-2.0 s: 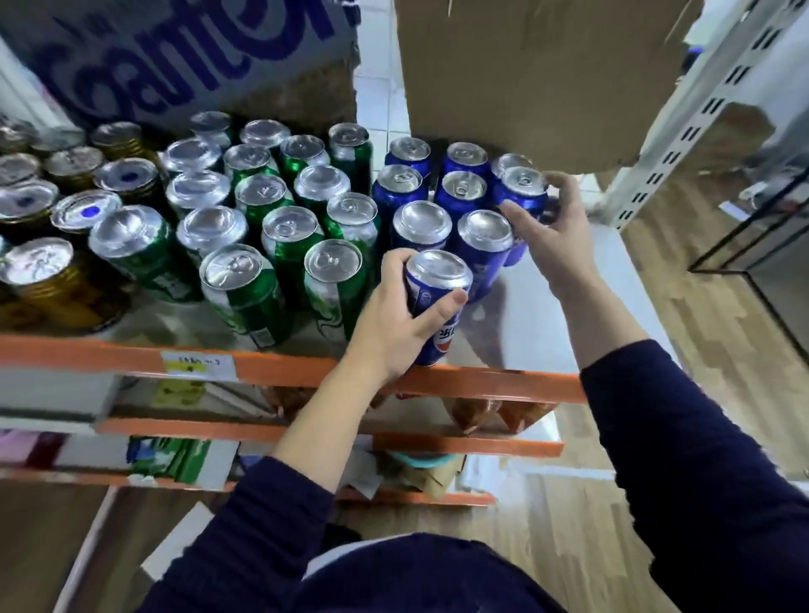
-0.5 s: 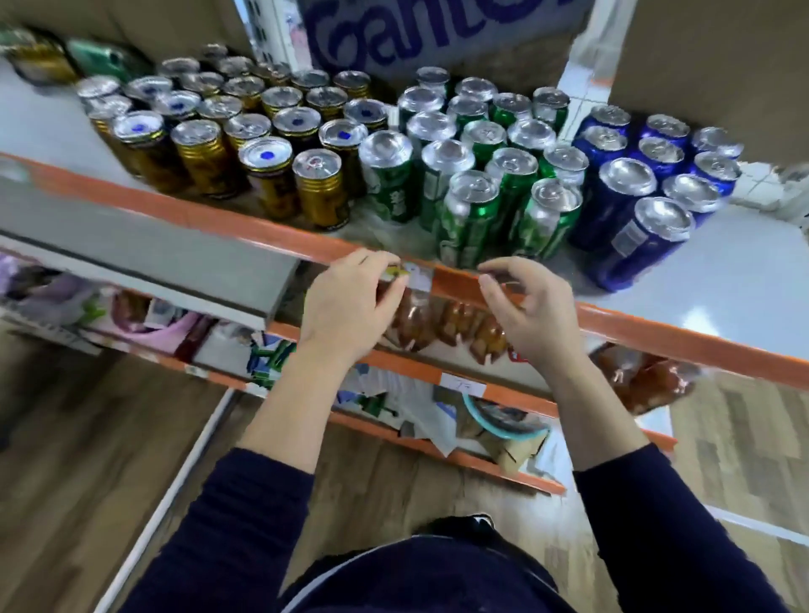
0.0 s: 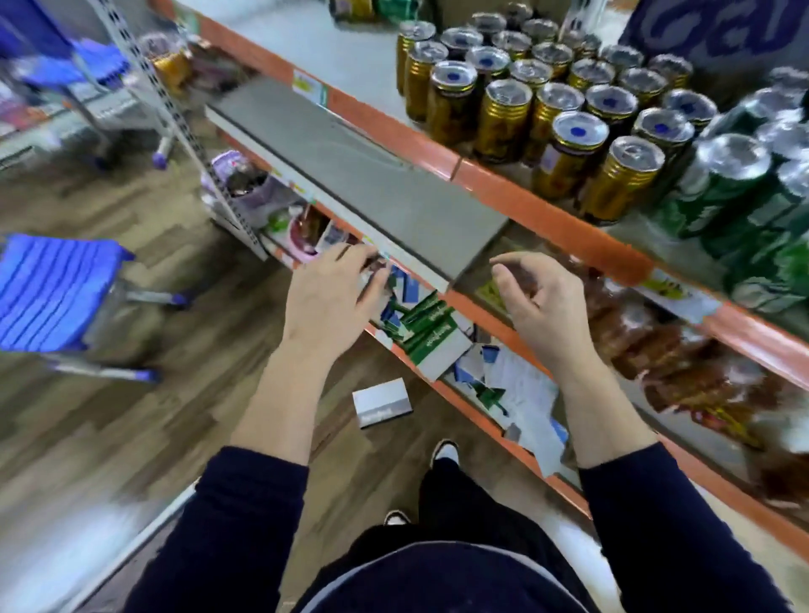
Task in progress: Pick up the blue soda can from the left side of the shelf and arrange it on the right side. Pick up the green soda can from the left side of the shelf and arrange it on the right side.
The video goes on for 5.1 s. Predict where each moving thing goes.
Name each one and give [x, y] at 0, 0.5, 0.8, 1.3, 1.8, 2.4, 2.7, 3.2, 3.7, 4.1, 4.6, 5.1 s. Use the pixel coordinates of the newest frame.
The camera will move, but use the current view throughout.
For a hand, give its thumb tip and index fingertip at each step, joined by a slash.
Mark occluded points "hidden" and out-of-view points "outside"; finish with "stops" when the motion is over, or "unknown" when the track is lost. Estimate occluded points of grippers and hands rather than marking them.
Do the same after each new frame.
green soda can: outside outside outside outside outside outside outside outside [395, 71] [477, 214] [682, 272] [740, 217]
green soda can: [398, 8] [398, 8] [398, 8] [398, 8] [399, 7] [392, 20] outside outside [410, 140] [484, 342] [722, 394] outside
left hand: [378, 264]/[370, 249] [302, 137]/[293, 128] [286, 90]/[280, 83] [276, 7]/[278, 1] outside [323, 0]/outside outside outside [391, 44]/[423, 50] [491, 194]/[520, 194] [739, 253]/[750, 239] [757, 241]/[738, 182]
right hand: [495, 263]/[486, 261] [380, 119]/[375, 118] [346, 65]/[342, 61] outside [380, 21]/outside [366, 23]/[402, 13] outside outside [407, 85]/[454, 117] [493, 292]/[555, 330] [755, 355]/outside outside

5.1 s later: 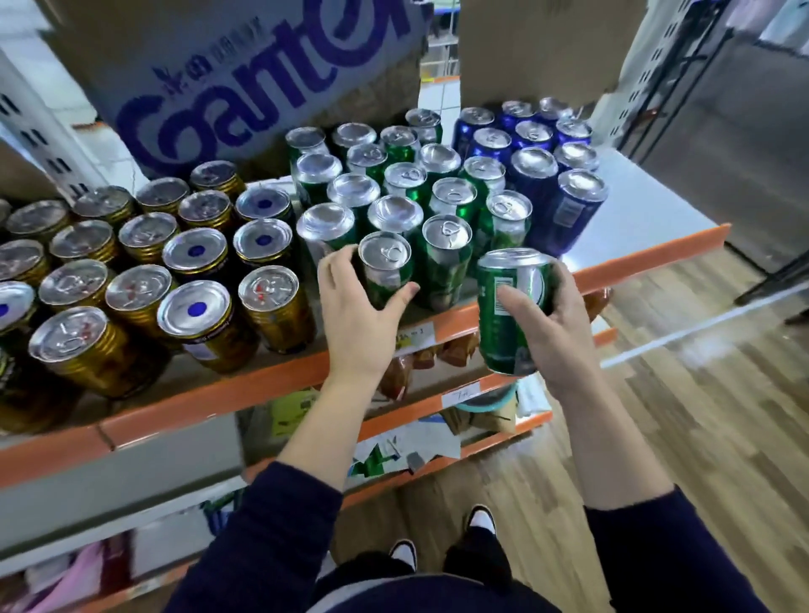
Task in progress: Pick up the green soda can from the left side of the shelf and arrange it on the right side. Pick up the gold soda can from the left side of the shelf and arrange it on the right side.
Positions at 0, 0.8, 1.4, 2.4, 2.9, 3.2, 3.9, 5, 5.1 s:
green soda can: [516, 311] [532, 270] [531, 254] [419, 134] [249, 121] [259, 168] stops
left hand: [413, 283]/[358, 249] [415, 272]/[355, 250] [348, 231]/[316, 208] [296, 212]/[284, 205] [264, 237]/[241, 214] [261, 236]/[240, 212] [239, 270]/[218, 239] outside outside
right hand: [499, 287]/[514, 258] [520, 259]/[523, 218] [519, 245]/[519, 200] [404, 105]/[406, 89] [234, 127]/[233, 77] [255, 171]/[249, 141] [281, 182]/[278, 175] outside outside

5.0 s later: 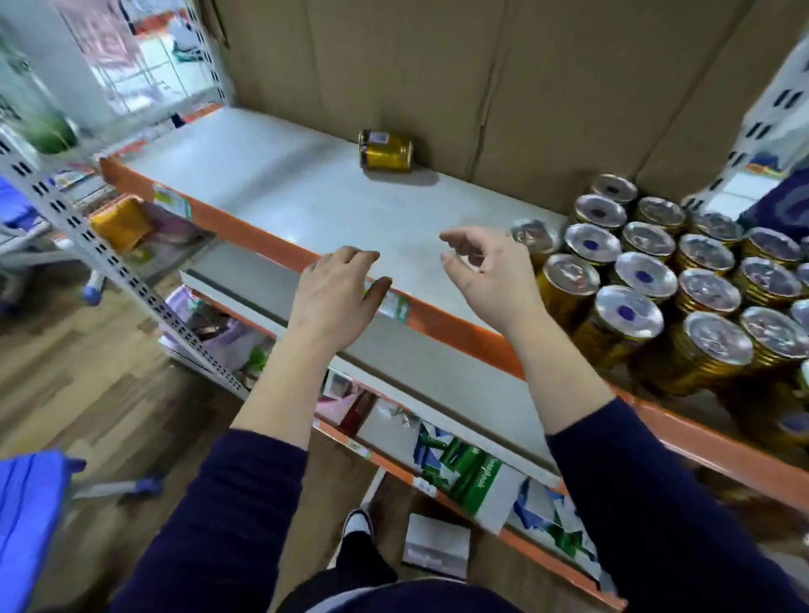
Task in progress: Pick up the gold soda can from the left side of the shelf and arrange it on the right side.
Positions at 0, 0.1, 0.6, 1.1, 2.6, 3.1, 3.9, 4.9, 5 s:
gold soda can: [386, 150] [386, 150] [393, 156] [397, 159] [553, 198] [537, 216] stops
gold soda can: [612, 193] [612, 193] [612, 193] [612, 193] [612, 193] [612, 193] [612, 193] [565, 176] [535, 168]
left hand: [385, 276]/[373, 250] [355, 250]/[346, 227] [319, 213]/[320, 211] [304, 210]/[313, 211] [454, 279]/[446, 274] [454, 277]/[446, 274] [457, 261]/[462, 247] [487, 194]/[497, 184] [475, 192]/[484, 183]
right hand: [444, 253]/[439, 235] [416, 240]/[414, 225] [374, 161]/[382, 138] [373, 165]/[398, 141] [527, 203]/[551, 158] [541, 217]/[554, 203] [566, 223]/[574, 206] [545, 169]/[563, 147] [531, 153]/[543, 137]

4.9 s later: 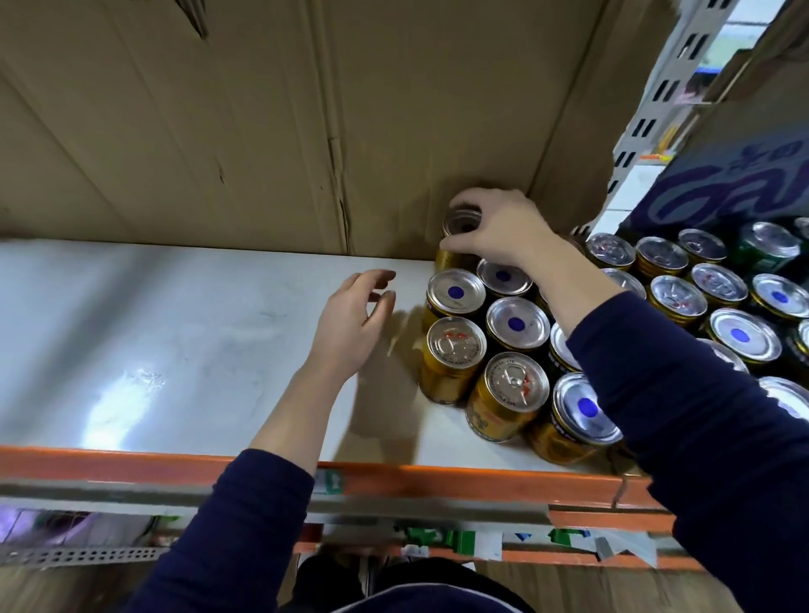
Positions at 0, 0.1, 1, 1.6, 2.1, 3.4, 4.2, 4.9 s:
gold soda can: [459, 240] [426, 243] [420, 254] [365, 272] [314, 257] [314, 257] [283, 259] [270, 242]
gold soda can: [451, 359] [451, 359] [448, 359] [248, 300] [225, 256] [227, 249] [222, 241] [222, 237]
left hand: [384, 291]/[389, 271] [369, 291]/[374, 272] [442, 395]/[429, 343] [242, 313]/[241, 275] [222, 274]/[218, 210] [233, 259]/[221, 216] [221, 250]/[205, 204] [213, 292]/[200, 270]
right hand: [437, 241]/[445, 208] [417, 231]/[421, 206] [405, 256]/[426, 227] [330, 291]/[339, 242] [286, 273]/[305, 220] [291, 286]/[317, 218] [259, 256]/[287, 219] [243, 245]/[288, 206]

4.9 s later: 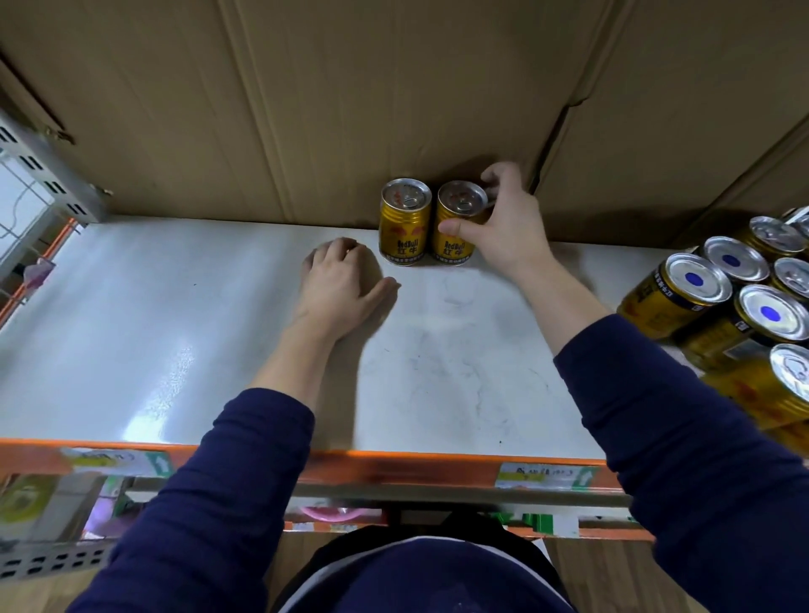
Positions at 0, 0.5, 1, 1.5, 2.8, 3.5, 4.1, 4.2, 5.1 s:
gold soda can: [771, 386] [771, 386] [802, 395] [721, 377] [449, 309] [403, 258] stops
gold soda can: outside outside outside outside [528, 311] [512, 307] [509, 297] [514, 264] [513, 222]
left hand: [393, 275]/[362, 251] [462, 294]/[458, 273] [788, 422]/[757, 352] [735, 388]/[685, 334] [473, 300]/[424, 274] [427, 252]/[385, 225] [422, 292]/[370, 249] [419, 318]/[373, 272] [476, 313]/[464, 308]
right hand: [438, 225]/[480, 182] [585, 264]/[587, 243] outside outside [507, 339]/[541, 272] [499, 301]/[514, 262] [488, 290]/[519, 269] [496, 267]/[517, 245] [588, 258]/[592, 225]

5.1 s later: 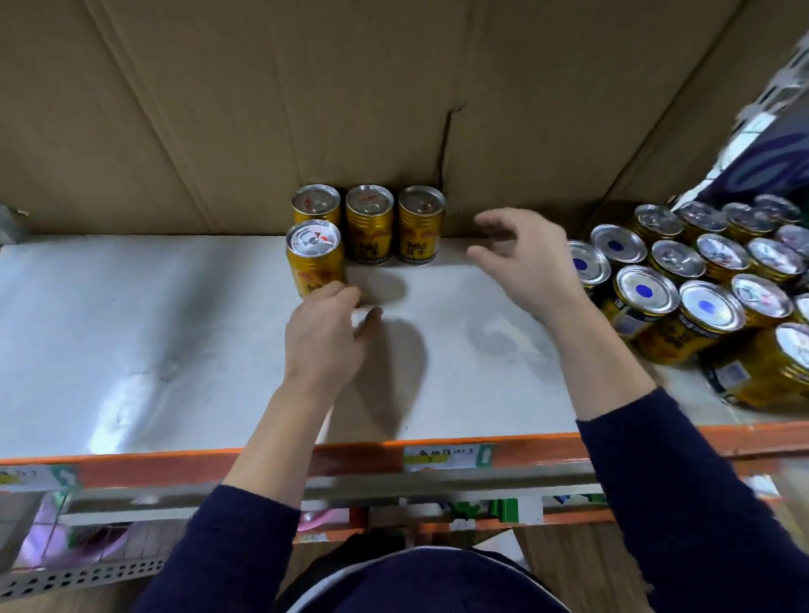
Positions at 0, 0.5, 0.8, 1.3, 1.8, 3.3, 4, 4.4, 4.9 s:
gold soda can: [636, 301] [636, 301] [636, 307] [605, 319] [476, 325] [294, 342] [293, 345] [312, 342] [428, 244]
gold soda can: [693, 321] [693, 321] [693, 325] [675, 341] [611, 358] [427, 302] [370, 264] [382, 282] [382, 282]
left hand: [382, 309]/[373, 305] [619, 309]/[617, 293] [658, 323]/[638, 279] [628, 344]/[606, 286] [505, 347]/[468, 287] [327, 353]/[275, 301] [325, 359]/[286, 304] [346, 365]/[317, 311] [467, 249]/[411, 213]
right hand: [479, 251]/[483, 221] [685, 329]/[704, 298] [680, 341]/[708, 330] [660, 347]/[679, 296] [612, 383]/[604, 322] [419, 317]/[419, 253] [380, 282]/[391, 218] [492, 363]/[489, 343] [501, 372]/[498, 354]

